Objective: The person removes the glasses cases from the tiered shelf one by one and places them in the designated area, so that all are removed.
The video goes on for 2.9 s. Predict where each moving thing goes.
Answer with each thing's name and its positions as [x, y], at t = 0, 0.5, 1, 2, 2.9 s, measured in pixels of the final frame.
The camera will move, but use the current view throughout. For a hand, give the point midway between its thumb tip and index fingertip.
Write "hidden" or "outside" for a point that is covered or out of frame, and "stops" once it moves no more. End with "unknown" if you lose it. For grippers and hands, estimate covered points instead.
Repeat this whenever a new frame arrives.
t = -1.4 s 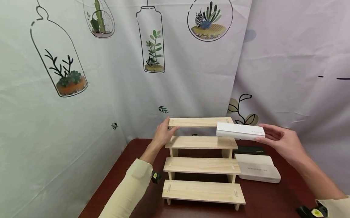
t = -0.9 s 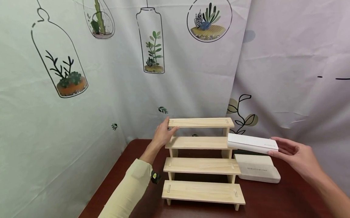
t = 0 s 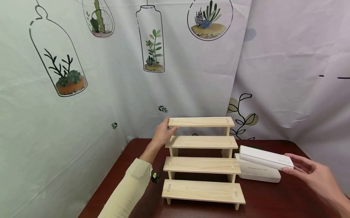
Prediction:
white rectangular glasses case: [266, 159] [265, 174] [264, 182] [263, 187] [264, 187]
right hand: [286, 162] [284, 176] [282, 184] [280, 189] [280, 190]

